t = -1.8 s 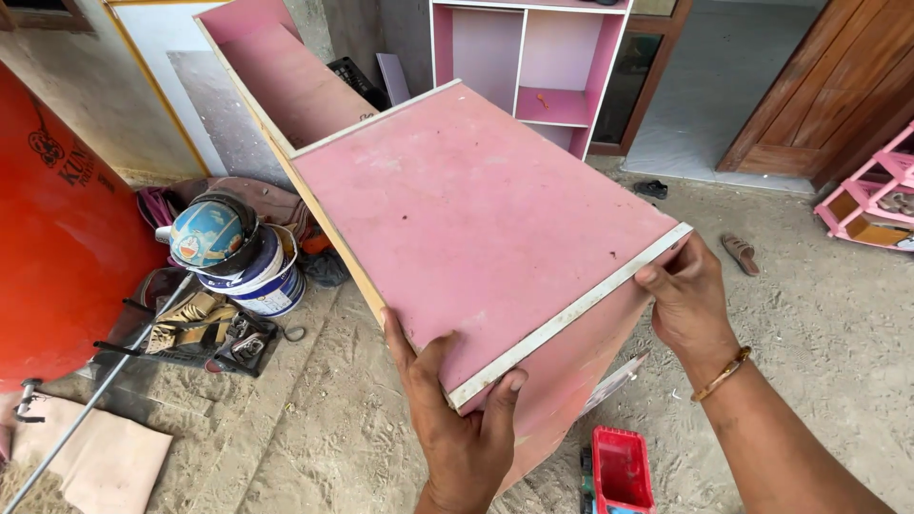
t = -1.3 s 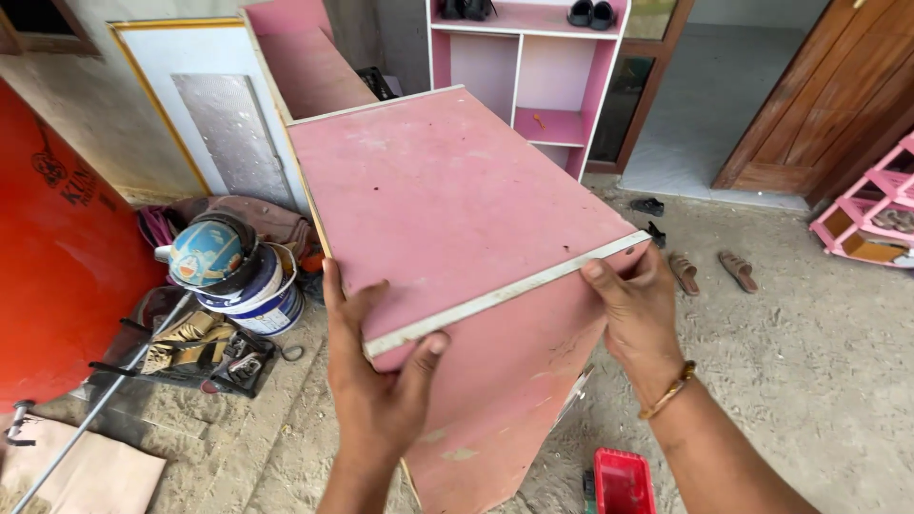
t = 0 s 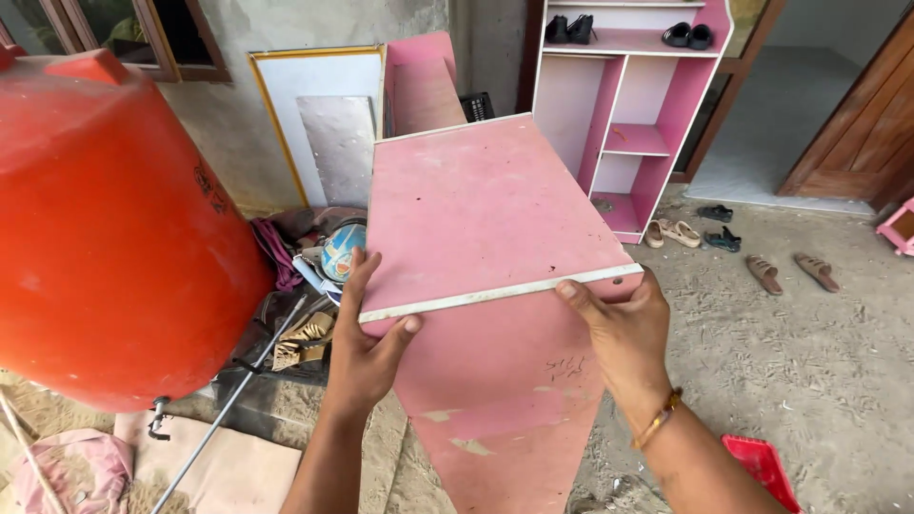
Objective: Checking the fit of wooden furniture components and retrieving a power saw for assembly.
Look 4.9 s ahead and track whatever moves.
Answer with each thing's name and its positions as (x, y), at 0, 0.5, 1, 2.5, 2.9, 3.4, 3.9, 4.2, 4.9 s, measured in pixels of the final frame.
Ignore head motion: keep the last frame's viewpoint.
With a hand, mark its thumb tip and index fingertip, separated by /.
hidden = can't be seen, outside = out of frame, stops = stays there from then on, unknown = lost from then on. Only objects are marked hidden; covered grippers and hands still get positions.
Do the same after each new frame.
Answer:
pink wooden desk with shelves: (478, 264) (489, 280) (455, 263) (333, 260) (310, 244) (356, 182) stops
left hand: (416, 315)/(377, 256) (432, 308)/(370, 257) (441, 335)/(369, 270) (218, 297)/(233, 277) (165, 252)/(186, 222) (244, 221)/(227, 183) (436, 234)/(416, 186) (578, 257)/(546, 206) (586, 158)/(559, 142)
right hand: (564, 282)/(589, 259) (575, 277)/(609, 244) (592, 283)/(622, 262) (434, 322)/(434, 360) (463, 317)/(437, 311) (451, 225)/(460, 230) (568, 250)/(575, 263) (680, 257)/(679, 267) (670, 168)/(671, 184)

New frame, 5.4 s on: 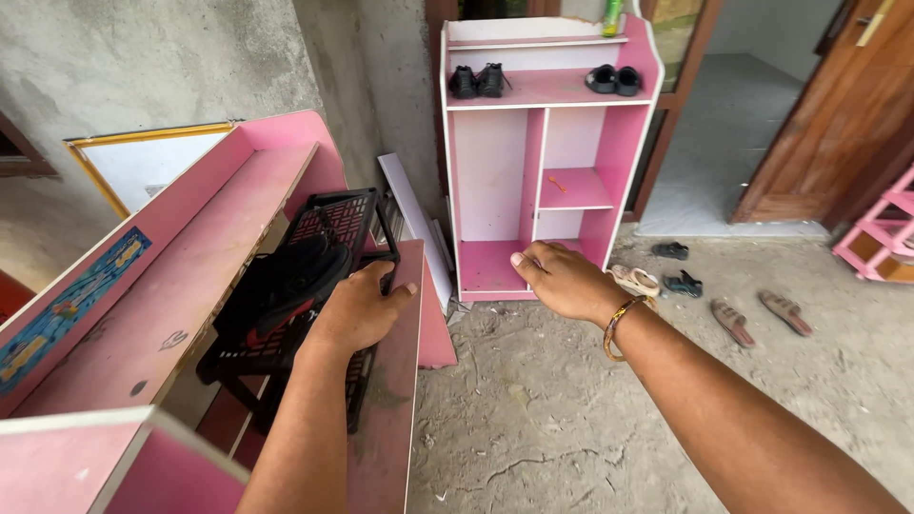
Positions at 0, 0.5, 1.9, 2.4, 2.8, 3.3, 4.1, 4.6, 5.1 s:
left hand: (411, 287)/(385, 264) (408, 197)/(389, 182) (313, 118)/(297, 130) (319, 129)/(303, 134) (316, 120)/(293, 124) (332, 156)/(330, 173) (370, 215)/(363, 222) (357, 263)/(337, 263) (360, 275)/(340, 281)
right hand: (517, 257)/(526, 264) (468, 178)/(474, 178) (335, 135)/(327, 136) (333, 154)/(322, 157) (321, 142)/(308, 142) (327, 164)/(315, 164) (346, 227)/(336, 228) (350, 297)/(342, 292) (382, 315)/(373, 314)

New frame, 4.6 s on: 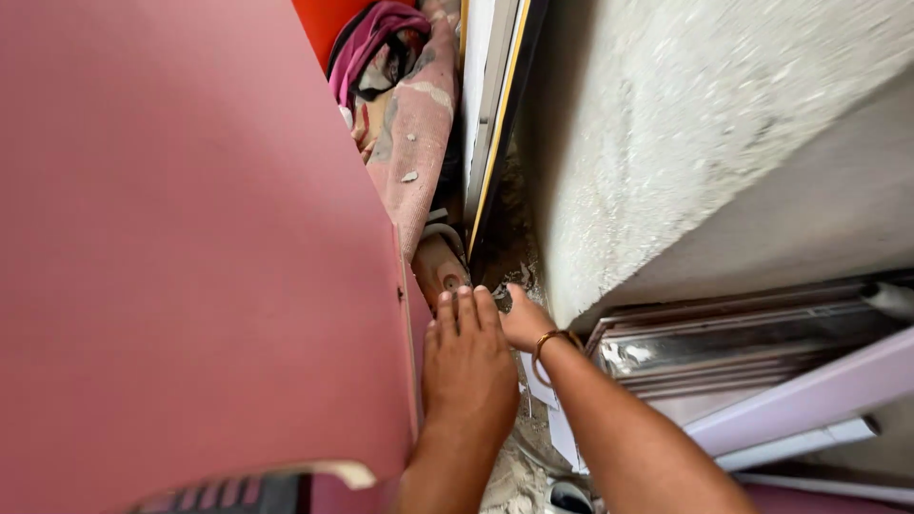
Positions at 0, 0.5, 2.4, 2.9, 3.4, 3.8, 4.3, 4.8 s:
orange chainsaw: (444, 274) (444, 274) (444, 274) (444, 274) (444, 274) (444, 274) (479, 310) (472, 285)
left hand: (487, 349)/(475, 291) (485, 352)/(459, 305) unknown
right hand: (486, 315)/(511, 284) (436, 416)/(447, 387) (469, 319)/(487, 325) (503, 341)/(496, 337) (544, 317)/(551, 291) (514, 352)/(525, 333) (511, 366)/(521, 366) (481, 368)/(494, 369)

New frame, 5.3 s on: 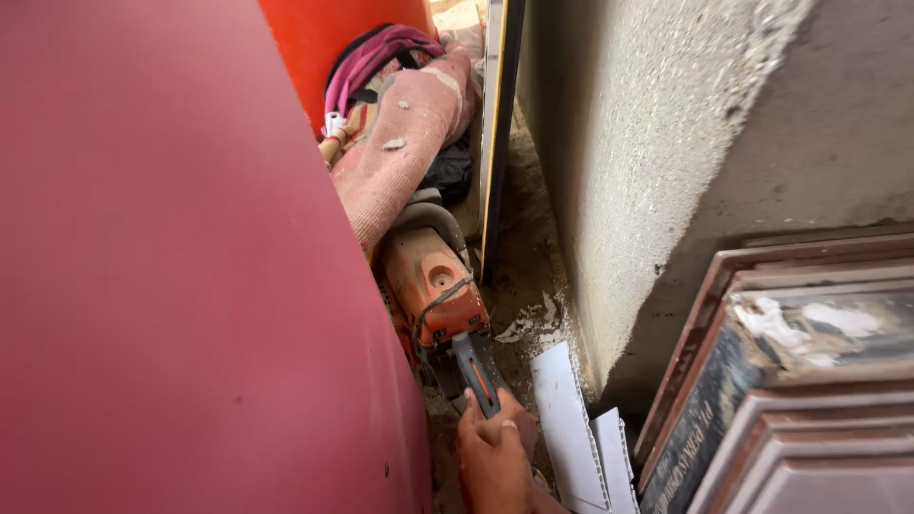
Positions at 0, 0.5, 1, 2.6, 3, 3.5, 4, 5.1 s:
orange chainsaw: (440, 293) (405, 249) (412, 268) (390, 262) (405, 287) (419, 264) (416, 276) (430, 275)
left hand: (501, 418)/(463, 406) (461, 417)/(466, 407) (467, 394)/(479, 386) (444, 467)/(448, 455) (447, 435)/(443, 435) (439, 441)/(444, 440) (433, 445)/(448, 435) (435, 350)/(503, 332)
right hand: (463, 415)/(478, 431) (437, 338)/(468, 344) (442, 356)/(467, 368) (410, 352)/(438, 353) (460, 386)/(474, 389) (522, 304)/(524, 318) (459, 339)/(457, 316) (497, 340)/(498, 325)

